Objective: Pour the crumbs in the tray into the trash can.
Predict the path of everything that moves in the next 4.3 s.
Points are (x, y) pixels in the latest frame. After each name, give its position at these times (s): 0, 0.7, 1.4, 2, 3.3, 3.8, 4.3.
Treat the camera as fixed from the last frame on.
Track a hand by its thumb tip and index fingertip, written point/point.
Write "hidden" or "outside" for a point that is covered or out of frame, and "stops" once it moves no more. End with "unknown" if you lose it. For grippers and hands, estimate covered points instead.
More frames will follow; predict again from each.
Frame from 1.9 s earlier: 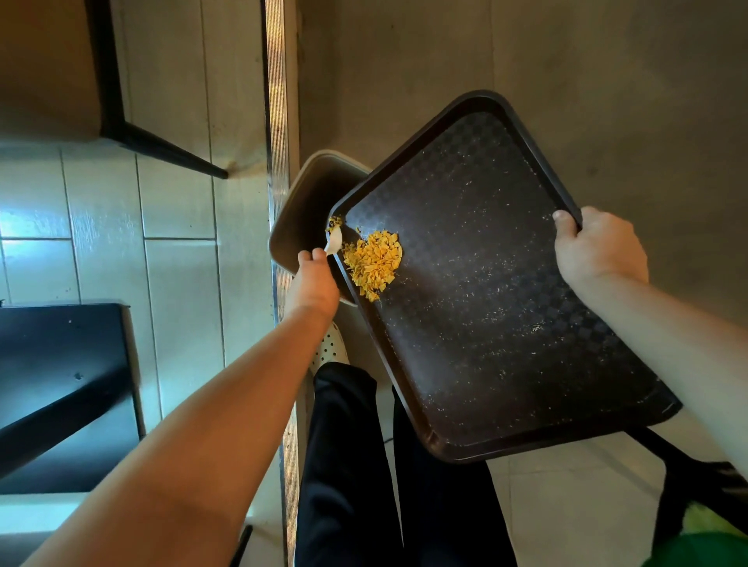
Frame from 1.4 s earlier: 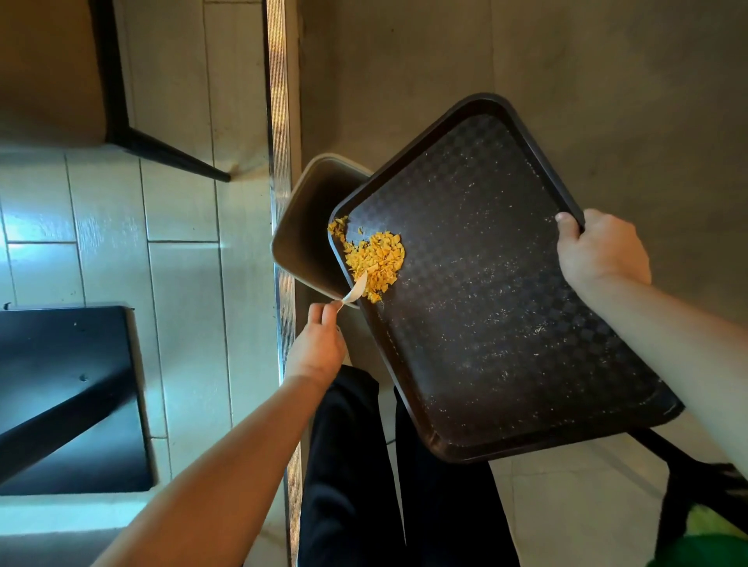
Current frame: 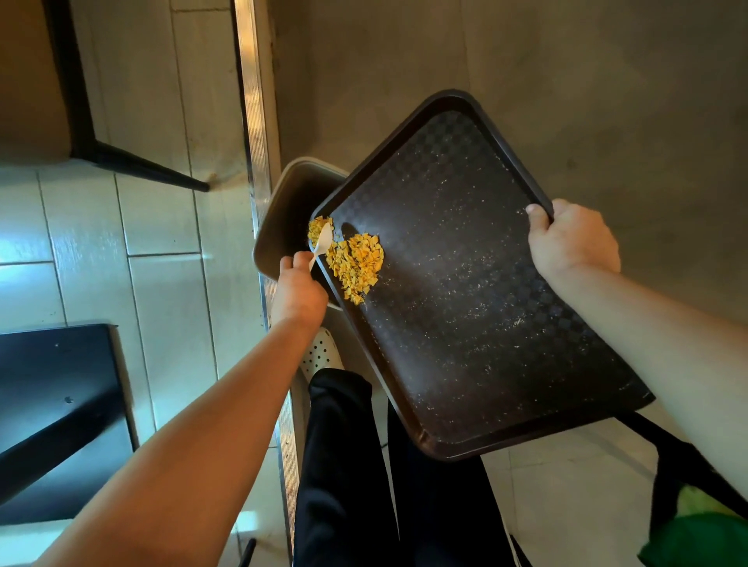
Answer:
small white plastic spoon: (321, 244) (315, 247) (329, 256) (350, 267) (336, 237) (326, 231) (321, 265)
left hand: (305, 285)/(308, 253) (302, 282)/(303, 253) (302, 291)/(310, 263) (321, 308)/(331, 277) (326, 274)/(324, 244) (321, 260)/(315, 236) (298, 290)/(306, 268)

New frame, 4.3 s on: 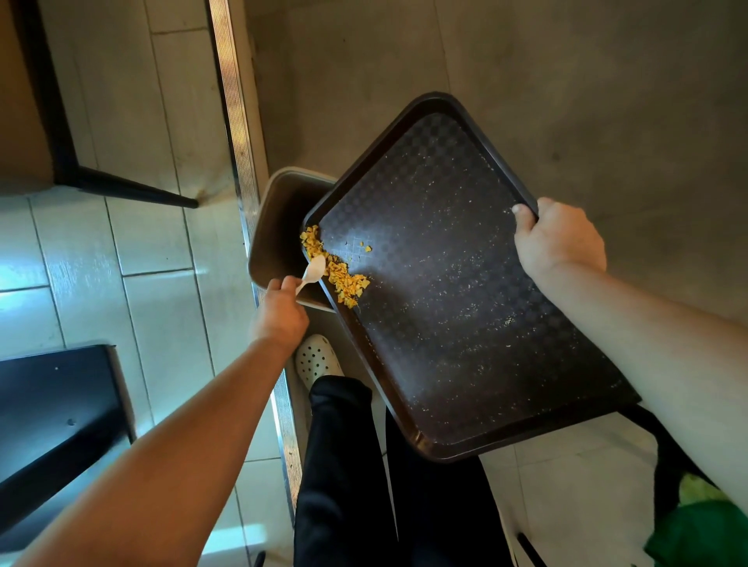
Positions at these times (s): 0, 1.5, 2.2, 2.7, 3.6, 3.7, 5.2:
small white plastic spoon: (311, 274) (315, 268) (309, 251) (319, 253) (312, 242) (320, 241) (301, 249)
left hand: (289, 300)/(295, 277) (303, 301)/(304, 279) (297, 289)/(301, 265) (301, 293)/(306, 268) (303, 280)/(304, 256) (311, 277)/(311, 254) (287, 292)/(291, 264)

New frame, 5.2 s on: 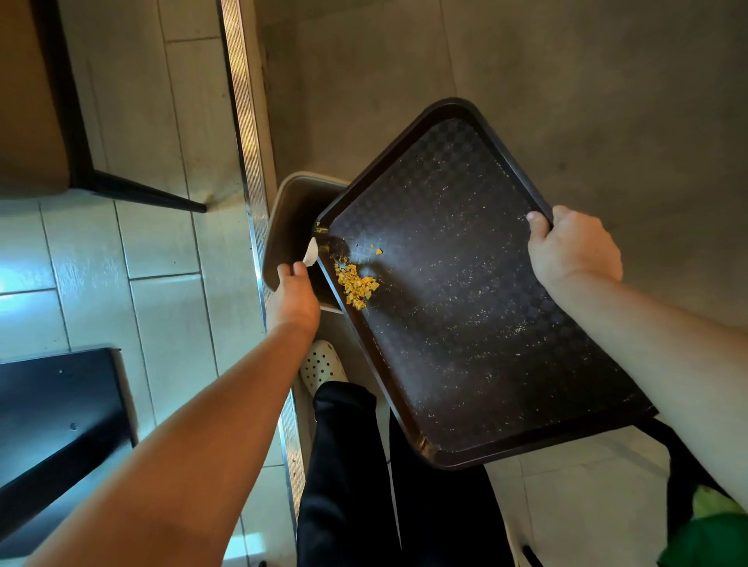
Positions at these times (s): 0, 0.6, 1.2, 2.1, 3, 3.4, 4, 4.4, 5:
small white plastic spoon: (310, 255) (316, 253) (317, 247) (309, 234) (313, 250) (365, 276) (323, 266) (339, 291) (339, 307)
pile of yellow crumbs: (355, 284) (356, 283) (355, 281) (352, 280) (354, 280) (355, 285) (332, 252) stops
left hand: (295, 297)/(300, 269) (307, 295)/(309, 270) (303, 280)/(305, 260) (297, 276)/(297, 247) (298, 285)/(299, 259) (333, 313)/(347, 284) (305, 314)/(314, 274) (317, 337)/(327, 299) (316, 285)/(318, 284)

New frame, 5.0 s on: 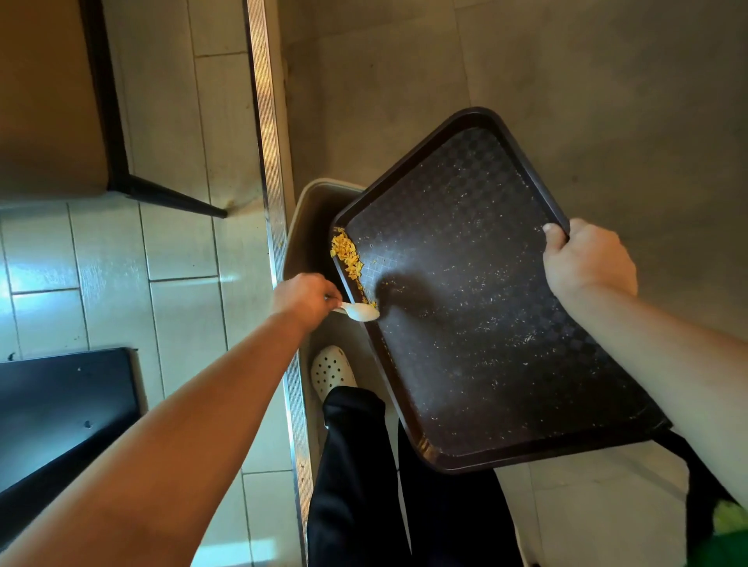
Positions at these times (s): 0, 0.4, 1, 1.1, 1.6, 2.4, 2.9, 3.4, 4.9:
small white plastic spoon: (355, 311) (359, 304) (354, 297) (348, 275) (344, 266) (363, 275) (357, 267) (360, 282) (359, 247)
pile of yellow crumbs: (346, 254) (347, 255) (350, 251) (351, 247) (349, 246) (348, 246) (345, 243) (345, 243) (346, 234)
left hand: (334, 289)/(336, 288) (344, 287)/(344, 285) (336, 268)/(333, 268) (328, 253)/(325, 257) (331, 251)/(332, 252) (341, 308)/(348, 299) (343, 304)/(343, 294) (356, 320)/(355, 296) (358, 285)/(354, 263)

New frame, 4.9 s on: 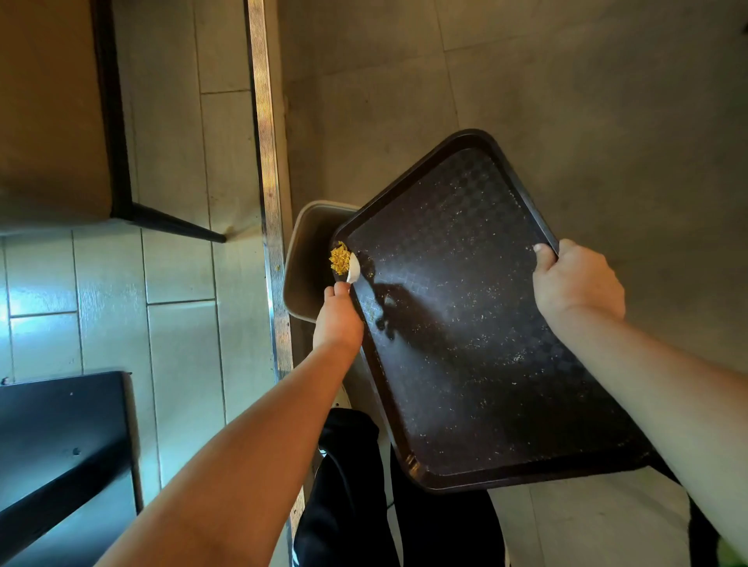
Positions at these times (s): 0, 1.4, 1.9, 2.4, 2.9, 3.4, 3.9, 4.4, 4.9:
small white plastic spoon: (353, 271) (347, 274) (337, 267) (336, 252) (343, 255) (333, 263) (320, 263) (329, 271) (316, 259)
left hand: (352, 308)/(348, 287) (337, 308)/(339, 288) (328, 297)/(329, 282) (335, 285)/(330, 268) (340, 283)/(334, 268) (332, 297)/(323, 271) (322, 302)/(318, 276) (321, 311)/(320, 286) (318, 296)/(315, 271)
right hand: (547, 242)/(555, 268) (550, 245)/(556, 272) (546, 243)/(553, 268) (541, 238)/(547, 259) (540, 239)/(544, 259) (538, 236)/(542, 255) (540, 237)/(546, 258) stops

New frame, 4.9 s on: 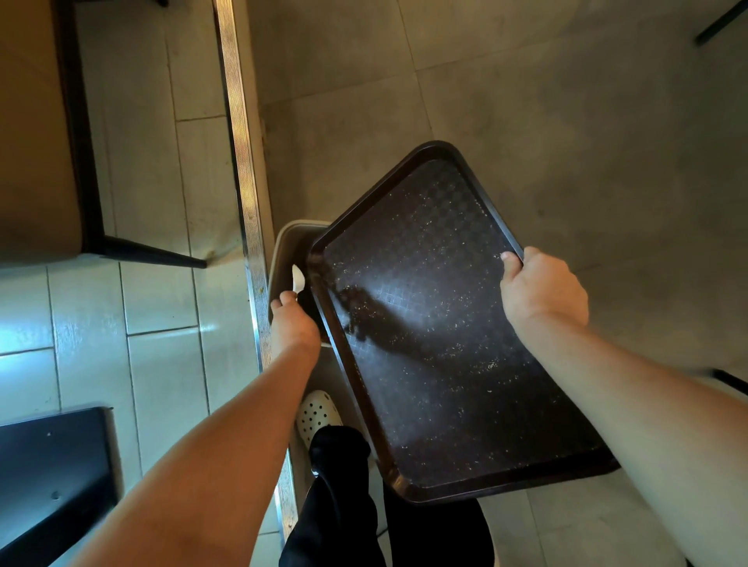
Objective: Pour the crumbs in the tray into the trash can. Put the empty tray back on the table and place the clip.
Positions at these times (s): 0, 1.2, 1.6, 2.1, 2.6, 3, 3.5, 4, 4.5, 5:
dark brown plastic tray: (446, 325) (449, 327) (449, 329) (447, 334) (406, 327) hidden hidden hidden hidden hidden
small white plastic spoon: (297, 282) (310, 294) (308, 294) hidden hidden hidden hidden hidden hidden hidden
left hand: (300, 319)/(297, 293) (307, 338)/(301, 306) (306, 319)/(288, 306) (335, 361)/(350, 371) (262, 383)/(281, 378) outside unknown
right hand: (513, 250)/(520, 273) (516, 251)/(523, 273) (519, 253)/(526, 275) (514, 257)/(521, 281) (509, 178)/(515, 209) unknown

